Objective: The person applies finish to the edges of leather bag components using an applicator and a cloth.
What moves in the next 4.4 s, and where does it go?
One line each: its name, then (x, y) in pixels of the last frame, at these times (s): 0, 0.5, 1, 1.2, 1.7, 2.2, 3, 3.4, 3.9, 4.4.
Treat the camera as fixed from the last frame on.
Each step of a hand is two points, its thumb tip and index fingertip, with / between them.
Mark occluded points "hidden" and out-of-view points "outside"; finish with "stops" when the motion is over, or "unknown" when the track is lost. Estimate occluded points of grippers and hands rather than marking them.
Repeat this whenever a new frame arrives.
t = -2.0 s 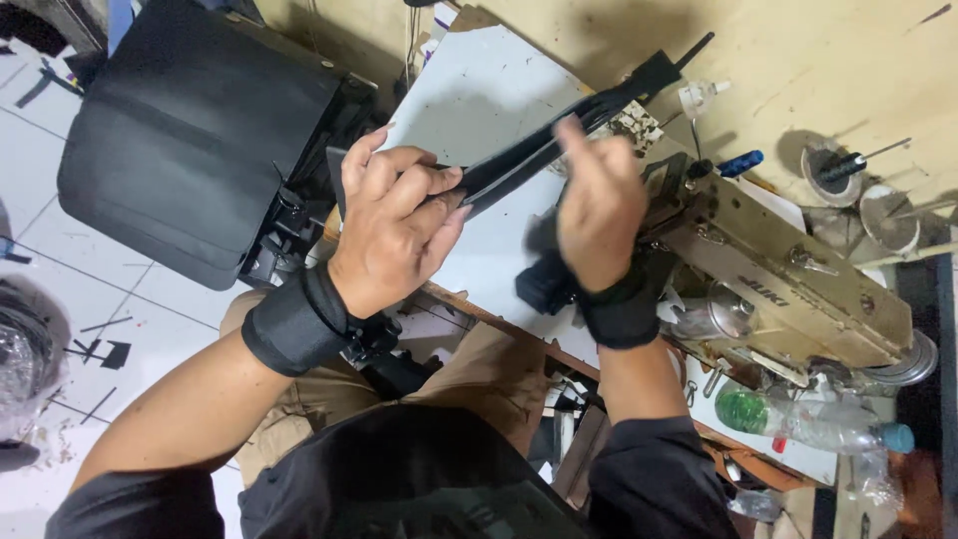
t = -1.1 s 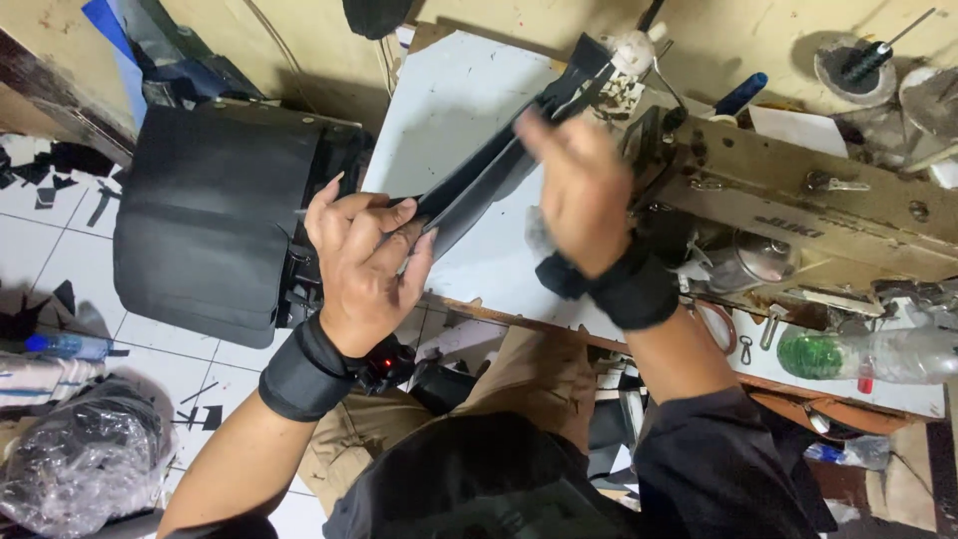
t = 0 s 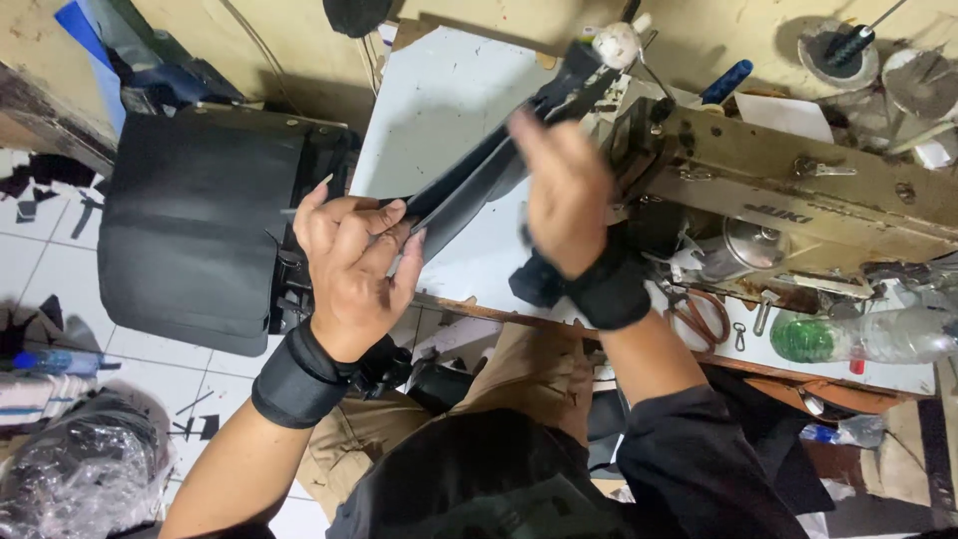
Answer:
small reddish applicator strip: (519, 118) (524, 108) (534, 101) (533, 111) (489, 164) (476, 179) (525, 143) (547, 123) (537, 139) (568, 108)
left hand: (418, 239)/(412, 224) (419, 242)/(413, 226) (419, 245)/(415, 230) (420, 247)/(416, 229) (419, 245)/(413, 229) (421, 246)/(415, 232) (413, 255)/(421, 243) (408, 256)/(422, 243) (416, 252)/(419, 240) (415, 250)/(415, 237)
right hand: (546, 156)/(520, 114) (545, 144)/(520, 101) (564, 135)/(539, 96) (563, 141)/(539, 113) (536, 184)/(495, 167) (508, 195)/(477, 181) (565, 171)/(529, 143) (584, 154)/(550, 130) (570, 167)/(538, 140) (594, 135)/(576, 108)

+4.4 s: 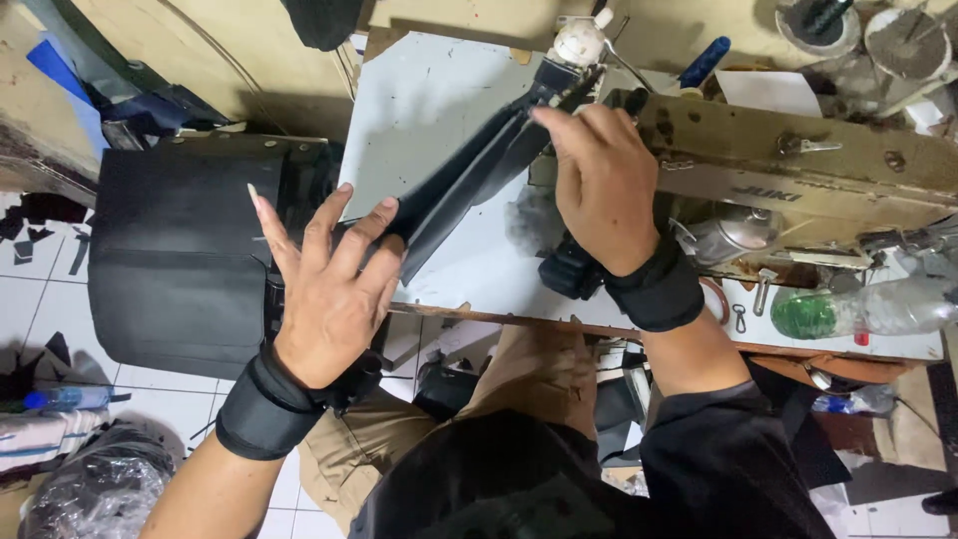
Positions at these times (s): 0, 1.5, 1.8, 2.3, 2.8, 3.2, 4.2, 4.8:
black leather bag panel: (455, 186) (454, 192) (453, 195) (448, 196) (446, 195) (450, 195) (453, 205) (445, 209)
small reddish applicator strip: (534, 111) (540, 127) (524, 120) (511, 128) (508, 113) (509, 127) (520, 145) (515, 134)
right hand: (564, 135)/(542, 111) (549, 162)/(541, 134) (529, 150)/(518, 113) (521, 159)/(511, 124) (531, 149)/(509, 111) (542, 156)/(508, 128) (560, 163)/(523, 147) (537, 172)/(515, 130)

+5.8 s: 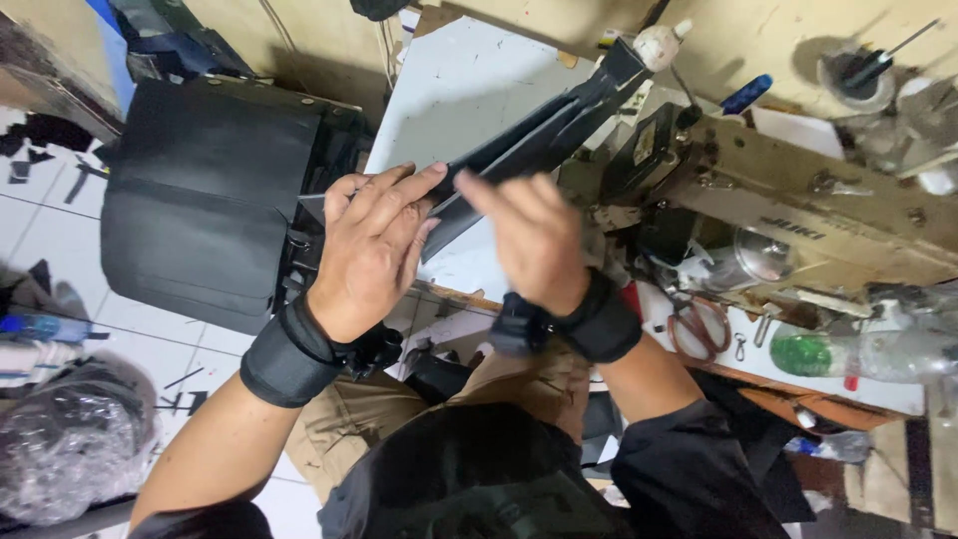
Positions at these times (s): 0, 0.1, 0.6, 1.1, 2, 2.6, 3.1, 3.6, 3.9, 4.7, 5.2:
black leather bag panel: (500, 162) (476, 178) (478, 179) (506, 153) (489, 170) (504, 172) (494, 178) (496, 166) (478, 171) (441, 213) (426, 196)
small reddish applicator strip: (461, 178) (504, 139) (491, 144) (468, 163) (449, 204) (580, 115) (491, 163) (553, 98) (521, 133) (549, 199) (436, 94)
left hand: (429, 225)/(429, 208) (427, 226)/(430, 203) (433, 215)/(427, 203) (431, 216)/(425, 201) (438, 236)/(437, 212) (440, 233)/(438, 215) (433, 223)/(433, 208) (430, 224)/(427, 214) (411, 202)/(395, 188) (340, 190)/(351, 204) (380, 205)/(362, 170)
right hand: (502, 205)/(471, 172) (533, 176)/(506, 134) (518, 169)/(495, 141) (507, 187)/(474, 160) (487, 230)/(449, 203) (600, 139)/(578, 110) (513, 196)/(492, 158) (567, 130)/(554, 93) (548, 165)/(525, 138) (556, 212)/(547, 186) (454, 111)/(434, 80)

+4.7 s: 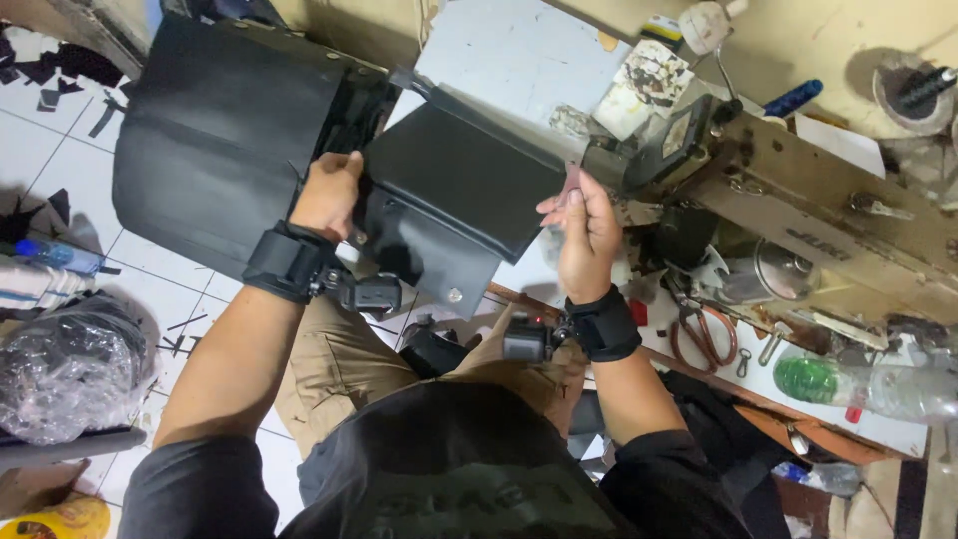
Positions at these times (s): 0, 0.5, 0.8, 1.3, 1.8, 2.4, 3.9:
black leather bag panel: (457, 187) (445, 162) (422, 140) (430, 115) (476, 121) (489, 125) (470, 122)
small reddish applicator strip: (570, 181) (469, 47) (413, 51) (418, 1) (542, 63) (527, 87) (464, 166)
left hand: (356, 151)/(366, 167) (397, 165)/(382, 127) (436, 197)/(419, 157) (424, 159)/(423, 133) (426, 164)/(418, 147) (447, 191)/(446, 167) (436, 192)/(439, 165)
right hand: (575, 195)/(570, 167) (487, 68)/(469, 32) (432, 72)/(409, 45) (436, 23)/outside (550, 88)/(537, 58) (559, 121)/(529, 85) (501, 187)/(463, 160)

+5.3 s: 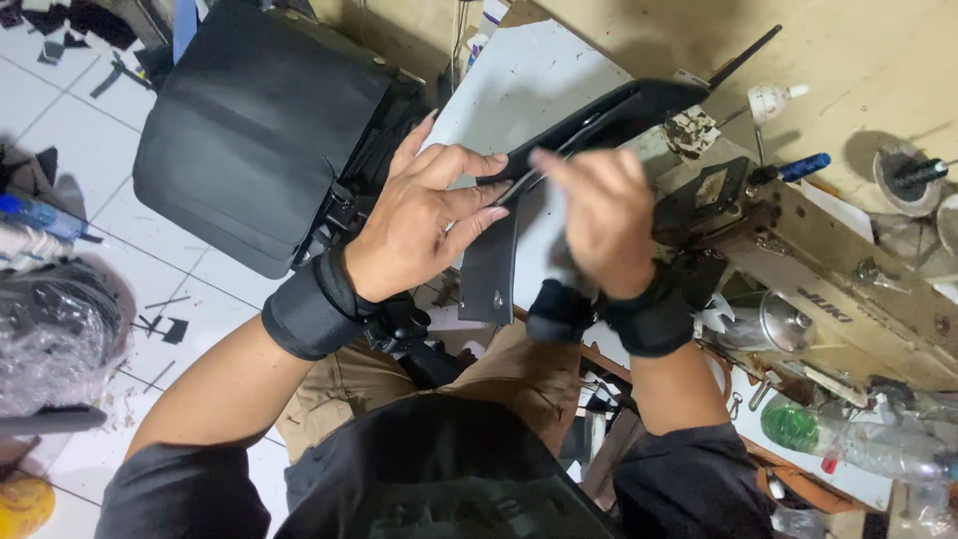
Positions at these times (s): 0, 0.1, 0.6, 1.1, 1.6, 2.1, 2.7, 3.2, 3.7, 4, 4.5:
black leather bag panel: (527, 165) (533, 161) (555, 155) (563, 154) (567, 155) (565, 153) (568, 152) (546, 161) (536, 164) stops
small reddish applicator strip: (537, 156) (547, 152) (604, 124) (597, 129) (618, 122) (622, 121) (546, 171) (577, 141) (550, 146) (565, 142) (557, 150)
right hand: (576, 186)/(540, 155) (574, 182)/(548, 149) (628, 158)/(608, 123) (622, 164)/(603, 124) (624, 157)/(619, 118) (628, 158)/(621, 120) (576, 204)/(551, 168) (600, 181)/(581, 137) (581, 181)/(564, 140) (592, 176)/(568, 138) (578, 185)/(560, 146)

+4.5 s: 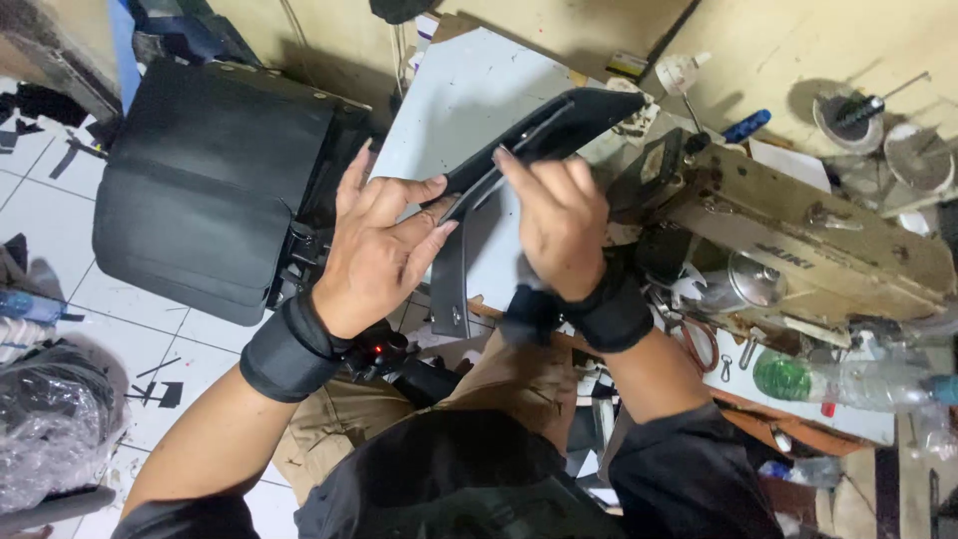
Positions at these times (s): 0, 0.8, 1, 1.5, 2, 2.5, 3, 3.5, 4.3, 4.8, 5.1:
black leather bag panel: (482, 174) (507, 161) (505, 157) (505, 158) (499, 157) (498, 157) (483, 169) (486, 166) (488, 165) (486, 174) (498, 164)
small reddish applicator strip: (500, 154) (582, 103) (589, 110) (561, 98) (550, 107) (555, 102) (561, 103) (570, 102) (472, 188) (466, 206) (475, 190)
left hand: (448, 234)/(449, 210) (449, 233)/(454, 203) (448, 235)/(451, 207) (447, 235)/(452, 207) (447, 236)/(452, 207) (450, 228)/(456, 199) (451, 232)/(459, 198) (453, 235)/(463, 194) (454, 233)/(456, 202) stops
right hand: (527, 185)/(502, 150) (606, 142)/(588, 103) (596, 144)/(586, 109) (579, 133)/(567, 101) (569, 141)/(551, 105) (582, 138)/(556, 98) (593, 129)/(567, 97) (590, 134)/(572, 106) (504, 216)/(465, 192) (500, 219)/(466, 206) (520, 209)/(480, 179)

